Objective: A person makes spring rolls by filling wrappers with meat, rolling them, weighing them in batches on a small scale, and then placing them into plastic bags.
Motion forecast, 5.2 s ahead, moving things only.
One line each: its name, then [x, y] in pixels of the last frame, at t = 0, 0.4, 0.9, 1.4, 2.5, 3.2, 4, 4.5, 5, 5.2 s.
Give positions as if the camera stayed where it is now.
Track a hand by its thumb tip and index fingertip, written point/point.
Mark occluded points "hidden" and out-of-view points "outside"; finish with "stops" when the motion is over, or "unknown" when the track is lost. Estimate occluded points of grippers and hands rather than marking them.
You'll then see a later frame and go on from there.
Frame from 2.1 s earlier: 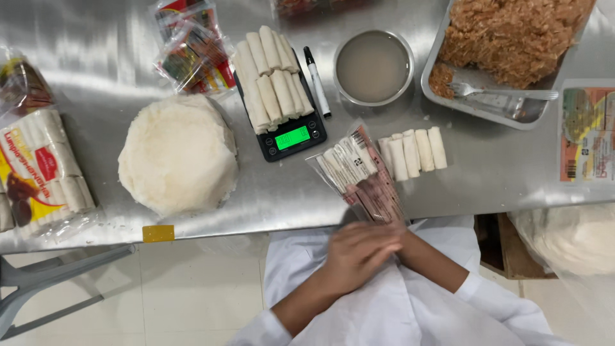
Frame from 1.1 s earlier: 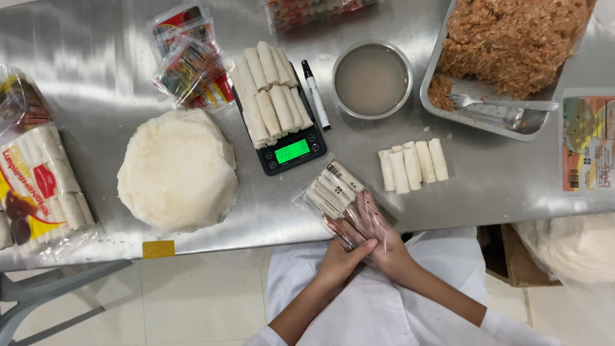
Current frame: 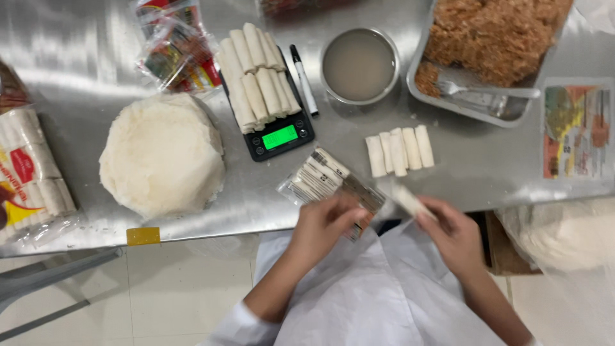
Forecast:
clear printed plastic bag: [334, 190] [345, 187] [343, 180] [358, 188] [331, 181] stops
handful of white spring rolls: hidden hidden hidden hidden [379, 175] [354, 181] [351, 175] [366, 188] [357, 189] [361, 199]
white spring roll: [424, 146] [424, 146] [424, 146] [424, 146] [424, 146] [424, 146] [423, 145] [388, 179] [376, 183] [383, 194]
white spring roll: hidden hidden hidden hidden hidden hidden [405, 146] [405, 146] [399, 163] [397, 187]
left hand: [368, 214]/[359, 212] [319, 193]/[322, 193] [362, 225]/[360, 226] [345, 191]/[347, 166] [386, 193]/[376, 169] [369, 163]/[375, 163] [364, 162]/[367, 157] [404, 200]/[393, 189] [385, 184]/[378, 175] [384, 205]/[376, 198]
right hand: [419, 214]/[419, 201] [338, 210]/[341, 200] [342, 212]/[340, 198] [375, 197]/[362, 185] [396, 191]/[400, 168] [403, 163]/[409, 145] [426, 158]/[434, 143] [394, 209]/[394, 186] [405, 180]/[410, 159] [397, 205]/[405, 181]

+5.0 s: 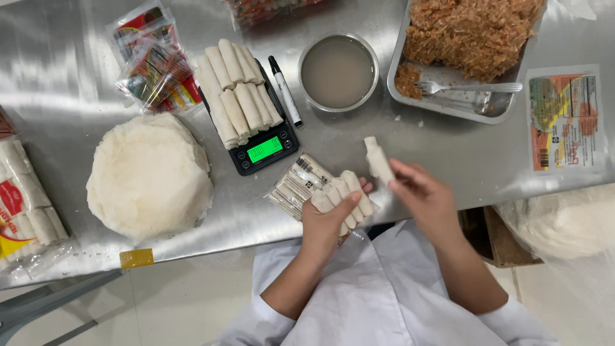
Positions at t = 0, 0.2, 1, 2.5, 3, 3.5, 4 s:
clear printed plastic bag: [309, 192] [309, 192] [309, 192] [325, 193] [342, 171] [338, 176] [341, 178]
handful of white spring rolls: [341, 198] [348, 206] [362, 284] hidden hidden hidden hidden
white spring roll: [357, 192] [367, 202] hidden hidden hidden hidden hidden
white spring roll: [381, 167] [380, 193] [369, 308] hidden hidden hidden hidden
white spring roll: [372, 149] [372, 149] [372, 149] [372, 149] [399, 162] [363, 233] hidden
left hand: [368, 190]/[362, 181] [371, 211]/[362, 203] [354, 300]/[373, 287] [346, 223]/[355, 200] [350, 199]/[366, 182] [356, 229]/[354, 227] [355, 234]/[354, 233]
right hand: [390, 183]/[393, 161] [382, 211]/[389, 186] [378, 295]/[359, 251] [369, 219]/[364, 214] [400, 173]/[404, 161] [375, 243]/[366, 224] [360, 222]/[387, 207]

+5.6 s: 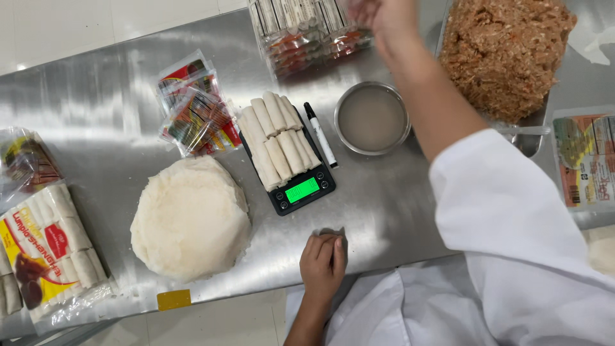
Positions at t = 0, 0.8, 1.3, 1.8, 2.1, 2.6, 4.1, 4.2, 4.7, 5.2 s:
clear printed plastic bag: [344, 21] [362, 43] stops
clear printed plastic bag: [587, 158] [596, 158] [414, 266] [392, 264] [388, 263] [347, 278] [310, 244] stops
batch of white spring rolls: [284, 159] [284, 159] [284, 159] [284, 159] [284, 159] [284, 159] [410, 201] [409, 195] [410, 203] [416, 202]
left hand: [338, 240]/[339, 244] [365, 231]/[374, 237] [400, 256]/[412, 252] [392, 273]/[377, 257] [378, 269]/[369, 261] [413, 323]/[419, 300] [414, 206]/[377, 186] [411, 206]/[376, 178] [385, 207]/[372, 185] [399, 240]/[393, 218]
right hand: [367, 1]/[340, 16] [598, 164]/[601, 166] [430, 253]/[429, 249] [410, 266]/[406, 265] [434, 288]/[395, 269] [376, 300]/[366, 288] [421, 209]/[435, 184] [420, 209]/[432, 184] [427, 221]/[434, 196] [413, 246]/[417, 223]

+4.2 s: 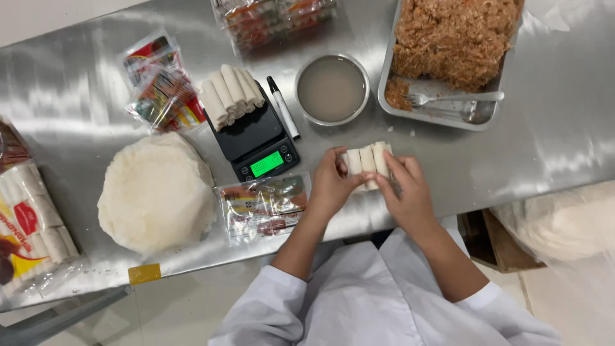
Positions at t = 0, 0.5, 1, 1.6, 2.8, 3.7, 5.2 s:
handful of white spring rolls: hidden hidden [351, 200] [320, 198] [341, 207] [335, 206] [325, 290]
left hand: [371, 177]/[340, 153] [349, 180]/[338, 160] [355, 208]/[351, 188] [330, 183]/[339, 175] [360, 199]/[359, 184] [354, 199]/[350, 194] [333, 303]/[352, 291]
right hand: [379, 179]/[391, 154] [381, 188]/[388, 164] [364, 211]/[367, 187] [364, 190]/[368, 171] [381, 202]/[384, 180] [368, 207]/[375, 180] [338, 289]/[318, 254]

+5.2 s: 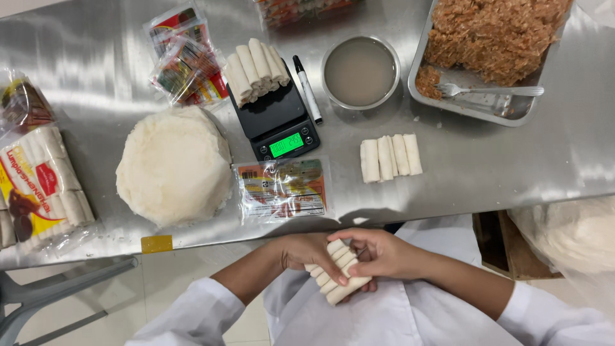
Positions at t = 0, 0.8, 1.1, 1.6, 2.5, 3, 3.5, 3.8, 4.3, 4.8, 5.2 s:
clear printed plastic bag: [282, 190] [288, 183] [288, 201] [318, 175] [332, 203] [334, 197] [328, 194] [329, 198] stops
handful of white spring rolls: [338, 271] [352, 205] [347, 225] [352, 192] [324, 194] [320, 189] [307, 184] [305, 184] [305, 184] [310, 190] [308, 192]
white spring roll: hidden hidden hidden hidden hidden hidden hidden [367, 162] [371, 163] [370, 228] hidden
left hand: [346, 285]/[364, 275] [325, 196]/[327, 193] [330, 208]/[329, 204] [357, 225]/[356, 214] [301, 216]/[307, 222] [343, 231]/[353, 239] [372, 185]/[353, 195] [373, 163]/[355, 130] [374, 172]/[356, 137] [342, 233]/[347, 249] [349, 231]/[350, 235]
right hand: [350, 272]/[331, 236] [353, 227]/[365, 191] [350, 245]/[354, 205] [356, 229]/[362, 189] [333, 212]/[344, 174] [359, 231]/[358, 208] [367, 230]/[359, 212] [399, 199]/[397, 191] [386, 176]/[395, 156] [382, 235]/[376, 222] [346, 226]/[335, 223]

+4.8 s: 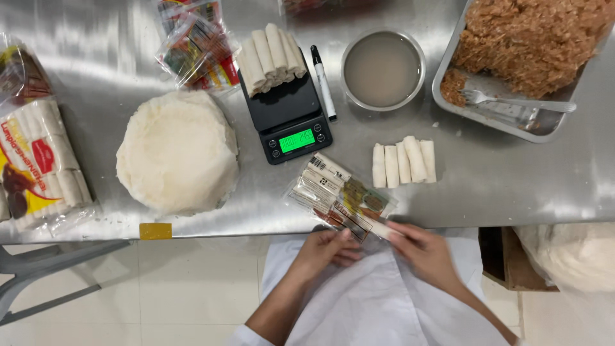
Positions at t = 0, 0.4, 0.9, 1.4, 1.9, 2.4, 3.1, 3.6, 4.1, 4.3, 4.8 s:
left hand: [351, 232]/[353, 248] [357, 230]/[357, 233] [358, 238]/[357, 235] [296, 200]/[304, 210] [313, 193]/[310, 204] [360, 234]/[358, 236] [305, 202]/[290, 197] [312, 195]/[299, 174] [326, 199]/[307, 165] [329, 209]/[345, 187] [389, 161]/[386, 142]
right hand: [391, 238]/[385, 223] [355, 227]/[345, 222] [345, 229]/[343, 218] [336, 223]/[339, 213] [344, 214]/[350, 208] [346, 224]/[339, 207] [327, 230]/[317, 217] [338, 227]/[314, 210] [345, 223]/[338, 205] [359, 216]/[355, 191] [433, 176]/[438, 159]

